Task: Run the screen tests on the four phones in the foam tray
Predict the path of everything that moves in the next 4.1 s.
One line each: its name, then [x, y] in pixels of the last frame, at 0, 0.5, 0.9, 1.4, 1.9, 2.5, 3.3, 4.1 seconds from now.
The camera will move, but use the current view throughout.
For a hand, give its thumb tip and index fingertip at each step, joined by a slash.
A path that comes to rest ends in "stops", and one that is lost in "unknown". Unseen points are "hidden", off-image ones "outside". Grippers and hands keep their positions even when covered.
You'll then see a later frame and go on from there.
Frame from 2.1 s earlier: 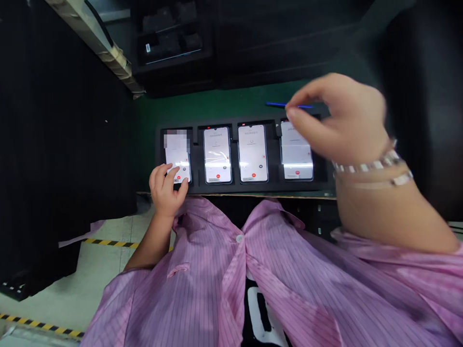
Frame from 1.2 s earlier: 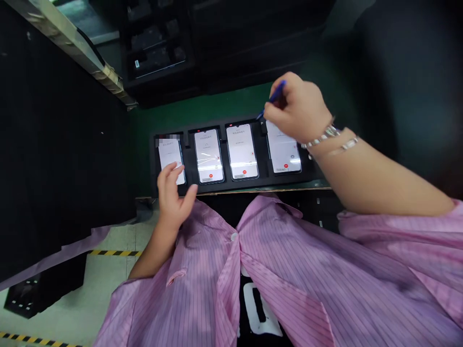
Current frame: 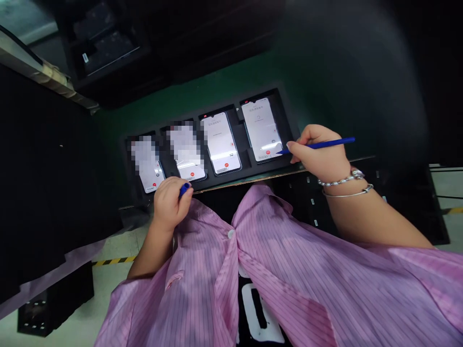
blue pen: [318, 146] [261, 164] [264, 165] [216, 182] [193, 187] [174, 189] [208, 184] [187, 73]
blue pen cap: [184, 189] [132, 190] [145, 189] [151, 191] [142, 198] [143, 199] [174, 189] [168, 86]
left hand: [189, 190]/[191, 188] [137, 187]/[143, 185] [148, 189]/[151, 184] [152, 193]/[157, 187] [140, 200]/[148, 192] [140, 203]/[149, 194] [174, 189]/[181, 182] [173, 94]/[170, 72]
right hand: [286, 148]/[301, 150] [238, 163]/[250, 166] [237, 163]/[251, 165] [203, 180]/[211, 182] [175, 187]/[185, 187] [166, 191]/[170, 193] [175, 186]/[191, 185] [205, 156]/[207, 150]

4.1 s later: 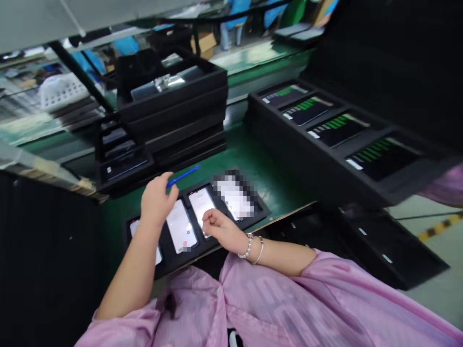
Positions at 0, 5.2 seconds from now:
blue pen: [182, 175] [176, 182]
smartphone with lit screen: [205, 209] [214, 211]
left hand: [174, 189]/[172, 177] [186, 219]/[174, 216]
right hand: [199, 227]/[200, 221] [214, 209]/[211, 196]

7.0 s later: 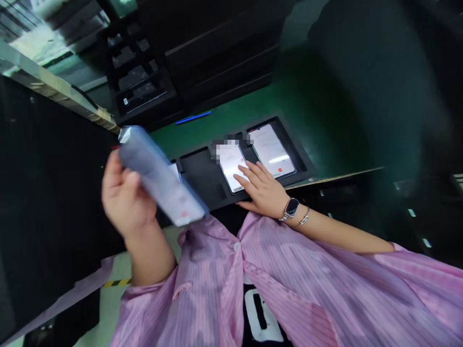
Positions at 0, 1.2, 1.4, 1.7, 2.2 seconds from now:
right hand: [237, 201]/[234, 176] [253, 186]/[245, 183] [255, 183]/[248, 178] [251, 184]/[245, 179] [286, 165]/[282, 162]

